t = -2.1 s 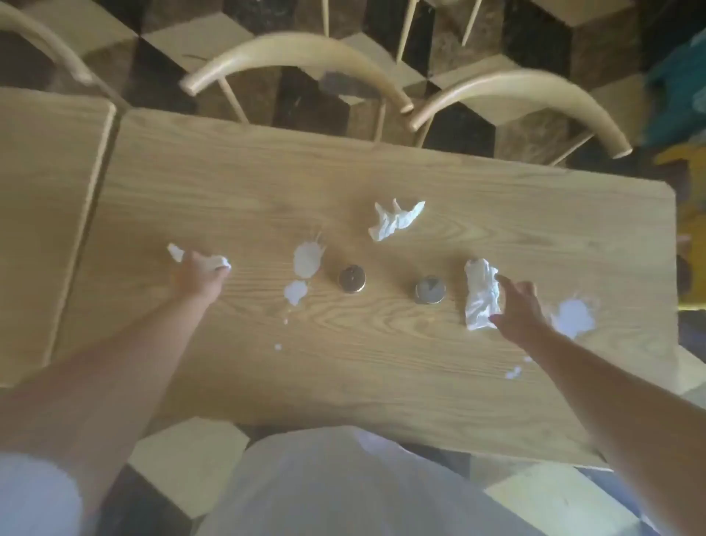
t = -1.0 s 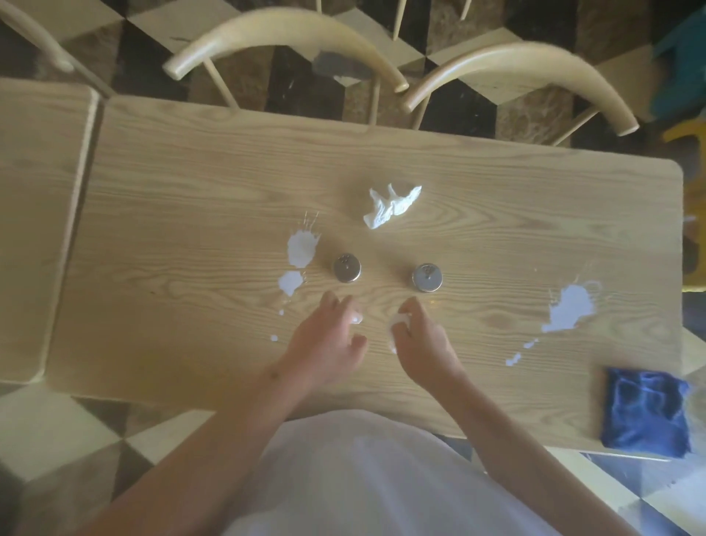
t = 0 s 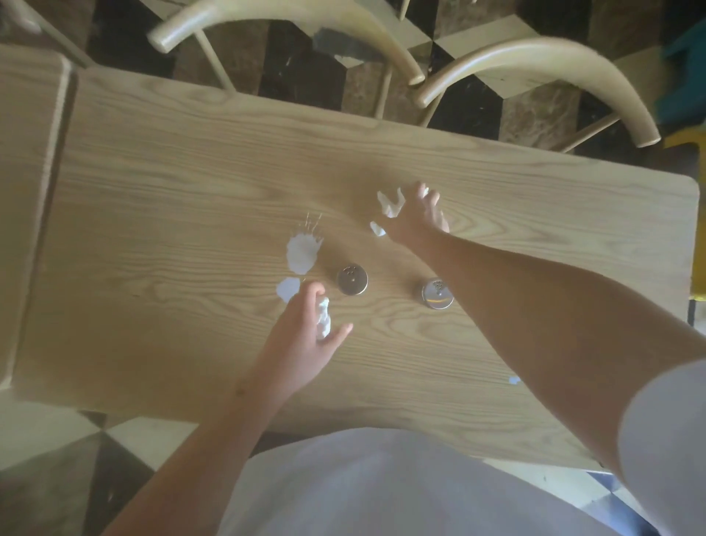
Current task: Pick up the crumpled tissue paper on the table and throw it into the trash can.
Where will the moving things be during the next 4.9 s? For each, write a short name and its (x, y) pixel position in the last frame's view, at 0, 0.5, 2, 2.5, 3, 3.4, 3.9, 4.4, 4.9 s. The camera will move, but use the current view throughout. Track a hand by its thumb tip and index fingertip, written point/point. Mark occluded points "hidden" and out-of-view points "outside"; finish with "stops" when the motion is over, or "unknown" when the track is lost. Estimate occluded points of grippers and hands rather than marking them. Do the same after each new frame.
small crumpled white tissue: (323, 317) (302, 345) outside outside outside outside outside outside (697, 362)
twisted crumpled white tissue: (395, 207) hidden hidden hidden hidden outside outside outside outside
left hand: (345, 325)/(328, 297) (294, 351)/(297, 347) outside outside outside outside outside outside (688, 363)/(683, 358)
right hand: (376, 224)/(413, 196) (412, 253)/(401, 244) outside outside outside outside outside outside outside

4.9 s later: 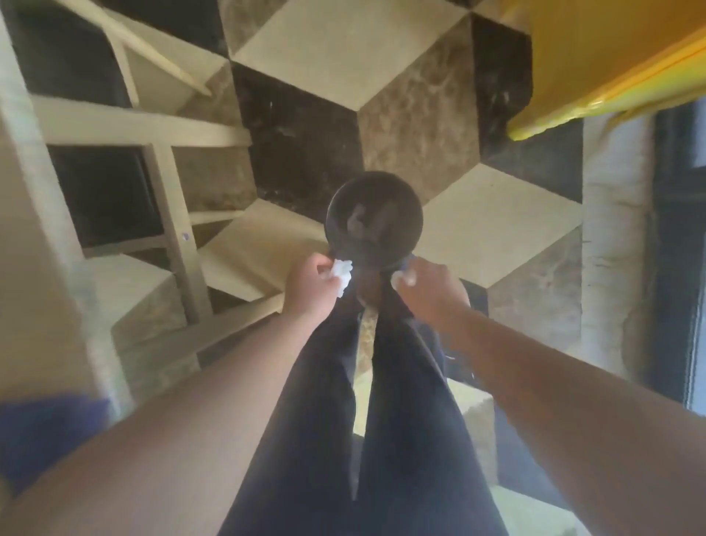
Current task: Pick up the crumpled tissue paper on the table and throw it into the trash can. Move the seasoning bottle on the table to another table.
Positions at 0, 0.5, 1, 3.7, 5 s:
small crumpled white tissue: (342, 273) (362, 240) hidden hidden hidden
twisted crumpled white tissue: (402, 279) (383, 231) hidden hidden hidden
left hand: (337, 276)/(335, 268) (369, 276)/(349, 254) (334, 440)/(337, 434) outside outside
right hand: (404, 271)/(406, 274) (398, 276)/(404, 250) (446, 397)/(444, 382) outside outside

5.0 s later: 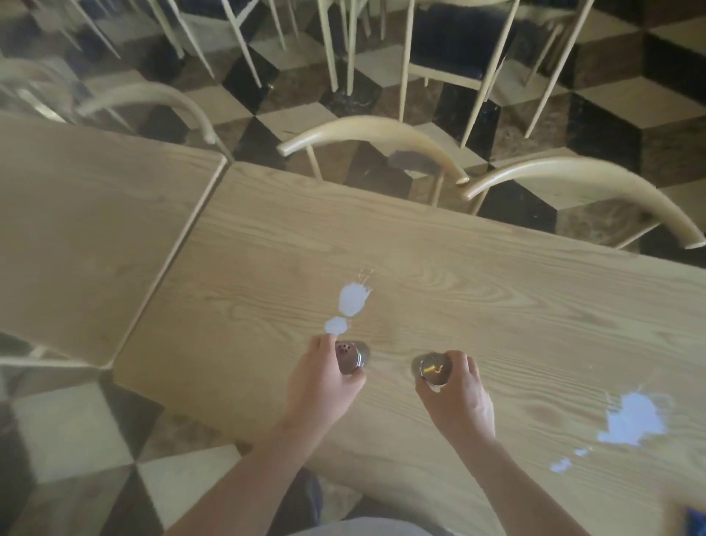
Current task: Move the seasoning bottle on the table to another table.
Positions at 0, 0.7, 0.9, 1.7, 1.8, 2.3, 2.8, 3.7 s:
metal seasoning shaker with dark holes: (350, 357) (5, 500) outside outside outside outside (7, 242) (8, 233)
metal seasoning shaker with pale lid: (434, 369) (168, 424) (111, 428) (30, 297) (31, 283) (70, 269) (68, 267) (93, 258)
left hand: (357, 367)/(340, 346) (40, 504)/outside outside outside outside outside (13, 257)/(11, 238) (22, 242)/(13, 225)
right hand: (421, 377)/(440, 365) (120, 454)/(153, 416) (61, 458)/(88, 427) outside/(10, 289) outside/(12, 273) (36, 268)/(52, 258) (31, 258)/(54, 256) (50, 254)/(88, 255)

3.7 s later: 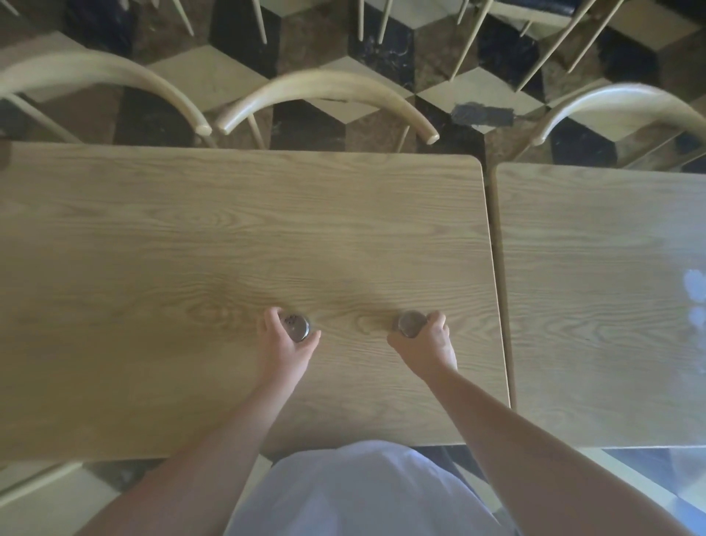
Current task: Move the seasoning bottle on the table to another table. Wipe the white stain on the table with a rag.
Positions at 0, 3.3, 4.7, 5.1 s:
left hand: (318, 334)/(284, 315) outside outside outside
right hand: (393, 338)/(424, 323) outside outside outside

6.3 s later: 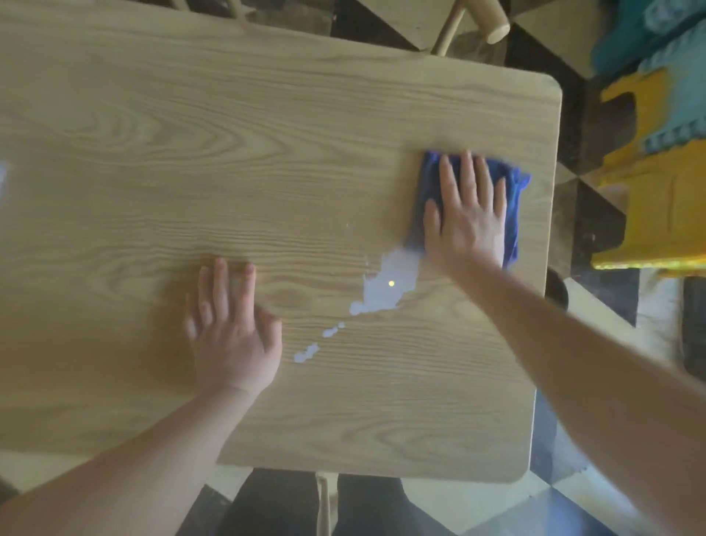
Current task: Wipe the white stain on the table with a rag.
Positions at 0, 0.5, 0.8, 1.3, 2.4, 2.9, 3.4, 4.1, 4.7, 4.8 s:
folded blue rag: (468, 207) (425, 408) (437, 253) (442, 151) (384, 374) (422, 131) (408, 283) (374, 450) (374, 349) (431, 347)
right hand: (434, 206)/(451, 166) (394, 404)/(410, 356) (406, 249)/(421, 206) (413, 145)/(433, 104) (361, 365)/(379, 321) (390, 119)/(408, 83) (375, 276)/(394, 232) (343, 450)/(367, 408) (339, 329)/(356, 289) (404, 321)/(430, 287)

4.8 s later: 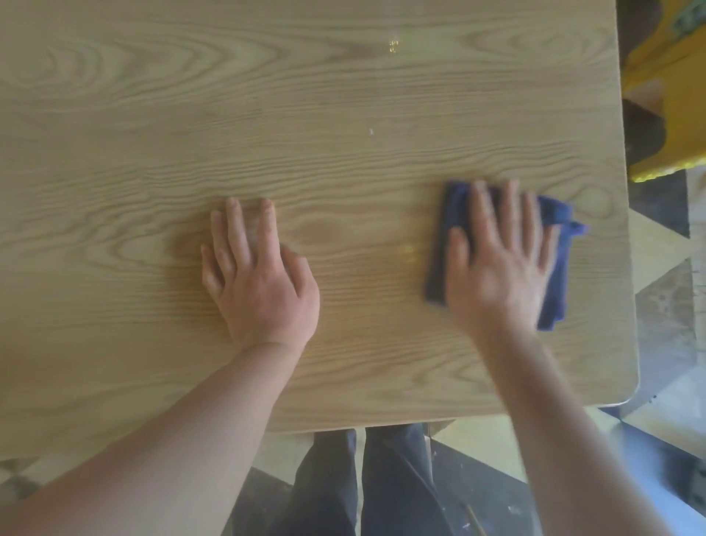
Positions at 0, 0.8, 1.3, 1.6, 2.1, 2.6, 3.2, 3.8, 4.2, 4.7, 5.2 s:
folded blue rag: (501, 253) (309, 127) (450, 182) outside (319, 23) (433, 322) (378, 347) (227, 393) (33, 372) (12, 368) outside
left hand: (283, 254)/(261, 204) (288, 257)/(261, 212) (292, 261)/(260, 212) (299, 261)/(265, 215) (296, 260)/(265, 214) (290, 260)/(263, 212) (288, 275)/(273, 225) outside outside outside outside
right hand: (460, 235)/(483, 190) (257, 127)/(266, 77) (407, 169)/(433, 118) outside (287, 83)/(253, 23) (406, 383)/(365, 345) (321, 386)/(317, 328) (160, 399)/(186, 332) outside outside outside

